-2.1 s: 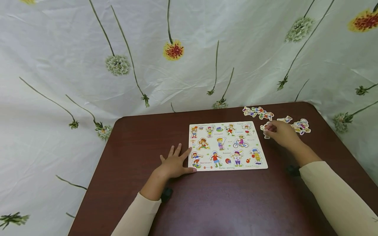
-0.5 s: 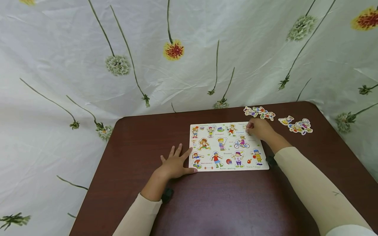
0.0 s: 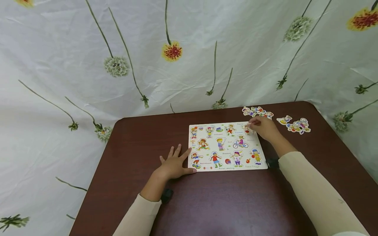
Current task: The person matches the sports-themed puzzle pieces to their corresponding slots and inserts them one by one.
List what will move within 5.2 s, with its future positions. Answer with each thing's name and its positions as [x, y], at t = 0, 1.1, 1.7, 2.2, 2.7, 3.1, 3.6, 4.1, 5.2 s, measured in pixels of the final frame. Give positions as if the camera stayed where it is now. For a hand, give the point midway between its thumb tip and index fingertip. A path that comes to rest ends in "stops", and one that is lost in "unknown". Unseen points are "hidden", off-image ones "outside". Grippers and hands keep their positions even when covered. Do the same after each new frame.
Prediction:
blue-capped table tennis player puzzle piece: [295, 128] [295, 128] [295, 128] [294, 129] [288, 132] [275, 135] [262, 142] [255, 149] [255, 149]
right hand: [241, 124] [277, 119] [285, 127] [286, 129] [279, 130] [267, 135] [253, 142] [246, 148] [245, 144]

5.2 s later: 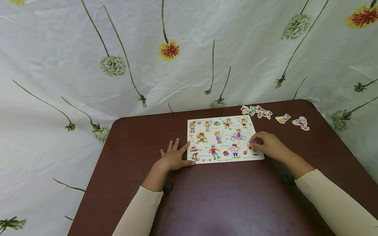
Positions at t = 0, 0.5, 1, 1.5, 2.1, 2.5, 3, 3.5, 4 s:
baseball player puzzle piece: [247, 110] [247, 110] [247, 110] [247, 110] [246, 110] [247, 111] [247, 113] [240, 120] [235, 135]
right hand: [243, 143] [245, 126] [245, 111] [240, 111] [238, 112] [239, 112] [240, 112] [232, 121] [228, 136]

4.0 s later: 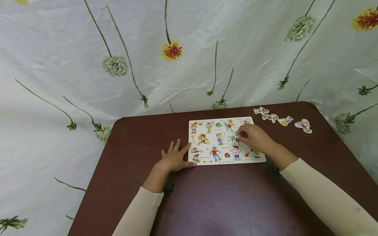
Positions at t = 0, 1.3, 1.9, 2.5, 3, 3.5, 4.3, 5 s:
baseball player puzzle piece: [237, 137] [236, 152] stops
roller skater puzzle piece: [261, 111] [261, 111] [261, 111] [261, 111] [261, 111] [261, 111] [259, 114] [250, 118]
right hand: [230, 137] [227, 152] [228, 147] [239, 124] [250, 111] [253, 110] [251, 114] [242, 117]

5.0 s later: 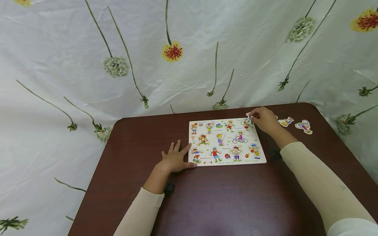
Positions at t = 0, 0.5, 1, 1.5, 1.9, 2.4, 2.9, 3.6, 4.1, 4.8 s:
roller skater puzzle piece: [250, 119] [239, 129] [225, 142] [217, 151] stops
right hand: [242, 117] [230, 129] [217, 143] [209, 151] [208, 152] [208, 152] [214, 137] [241, 119] [259, 110] [266, 117]

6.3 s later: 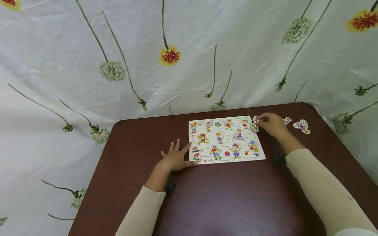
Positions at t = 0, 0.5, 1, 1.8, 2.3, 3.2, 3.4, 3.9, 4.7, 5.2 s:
skateboarder puzzle piece: [256, 124] [240, 130] [223, 137] [198, 149] [196, 153] stops
right hand: [249, 121] [233, 125] [216, 133] [191, 148] [189, 151] [187, 150] [188, 145] [203, 131] [245, 118] [267, 113]

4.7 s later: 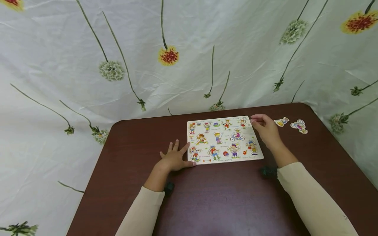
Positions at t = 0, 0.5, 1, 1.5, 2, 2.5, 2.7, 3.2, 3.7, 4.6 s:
yellow-haired golfer puzzle piece: [282, 122] [281, 122] [280, 122] [279, 124] [275, 122] [262, 124] [255, 125] [239, 129] [223, 134] [218, 138]
right hand: [243, 118] [265, 113] [274, 118] [273, 122] [268, 123] [254, 124] [248, 126] [230, 130] [214, 135] [209, 139]

